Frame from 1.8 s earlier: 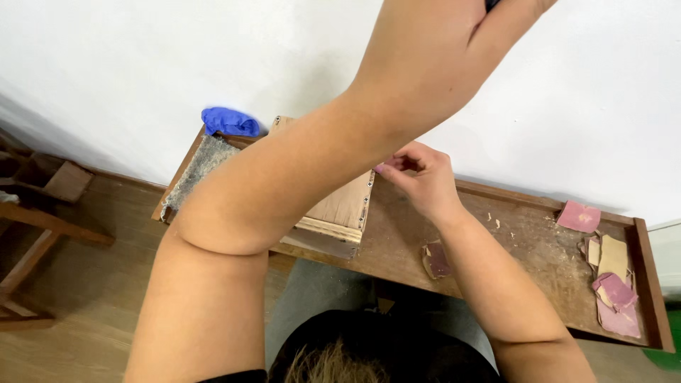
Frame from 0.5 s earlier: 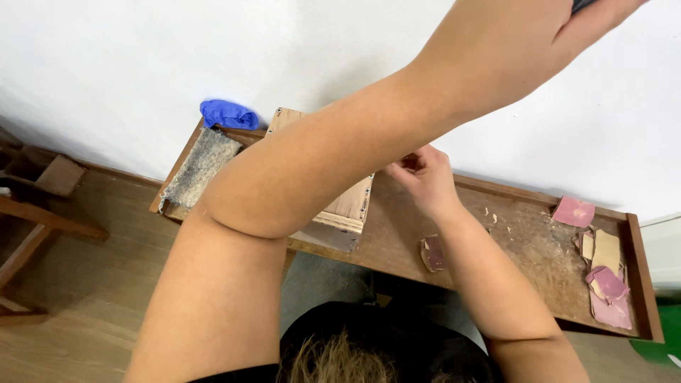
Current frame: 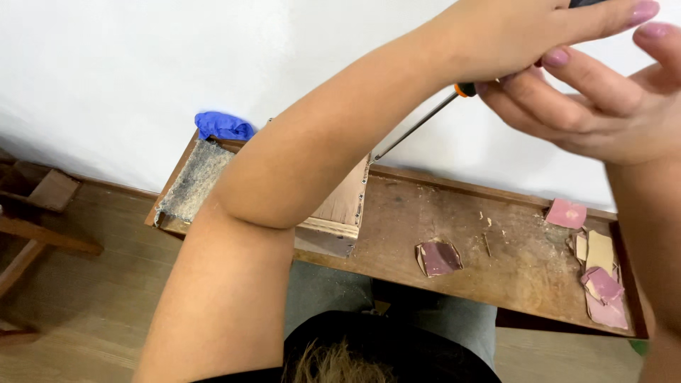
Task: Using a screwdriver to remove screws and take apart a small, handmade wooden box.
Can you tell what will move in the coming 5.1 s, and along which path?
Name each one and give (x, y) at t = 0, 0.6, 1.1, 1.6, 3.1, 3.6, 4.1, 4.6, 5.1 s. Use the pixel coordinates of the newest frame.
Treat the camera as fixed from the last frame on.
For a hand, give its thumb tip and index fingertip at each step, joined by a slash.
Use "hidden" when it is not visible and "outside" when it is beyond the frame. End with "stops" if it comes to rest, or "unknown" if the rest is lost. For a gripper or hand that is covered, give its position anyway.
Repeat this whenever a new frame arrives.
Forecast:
black and orange screwdriver: (466, 89) (477, 92) (483, 79) (462, 65) (465, 56) (460, 63) (468, 64) (476, 64) (474, 70)
left hand: (653, 8)/(589, 70) (512, 1)/(542, 23) (486, 98)/(491, 93) (459, 50)/(481, 73) (475, 67)/(472, 67) (454, 42)/(469, 82) (457, 58)/(481, 68) (467, 68)/(482, 71) (482, 80)/(478, 86)
right hand: (495, 88)/(485, 85) (534, 60)/(498, 66) (512, 82)/(512, 43) unknown

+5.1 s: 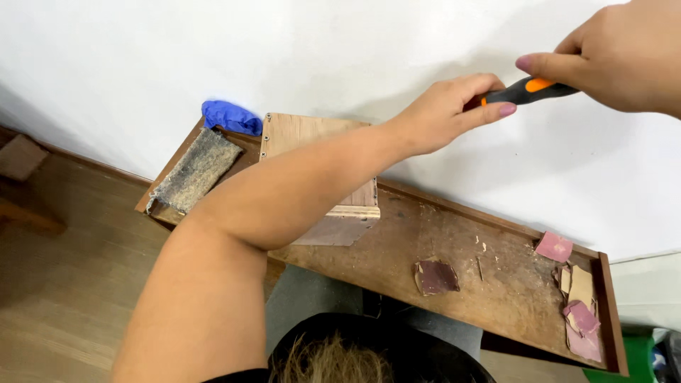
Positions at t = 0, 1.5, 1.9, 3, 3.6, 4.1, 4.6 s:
black and orange screwdriver: (496, 99) (482, 97) (477, 87) (479, 97) (469, 92) (475, 98) (482, 106)
left hand: (510, 111)/(500, 115) (486, 75)/(491, 112) (477, 64)/(468, 114) (473, 80)/(442, 126) (467, 84)/(429, 126) (469, 91)/(428, 126) (471, 99)/(429, 130)
right hand: (522, 64)/(558, 92) (526, 88)/(525, 64) (502, 75)/(524, 49) (502, 77)/(532, 78) (503, 75)/(510, 43) (490, 81)/(531, 79) (503, 104)/(558, 99)

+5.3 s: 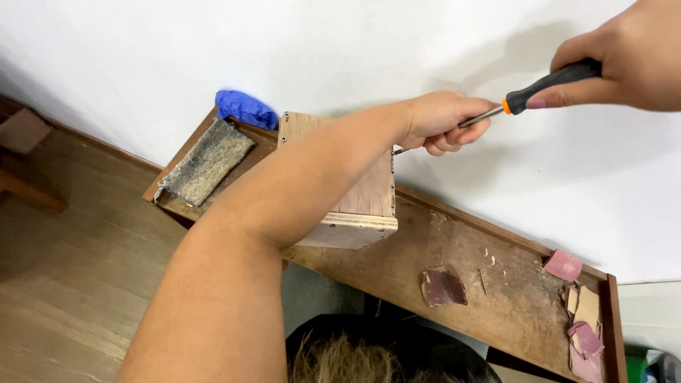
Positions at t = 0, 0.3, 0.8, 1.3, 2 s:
left hand: (504, 107)/(461, 134) (506, 108)/(460, 138) (501, 107)/(462, 135) (500, 108)/(457, 137) (493, 116)/(457, 137)
right hand: (536, 104)/(572, 86) (540, 102)/(565, 80) (534, 85)/(588, 93) (546, 97)/(568, 63) (553, 94)/(567, 60)

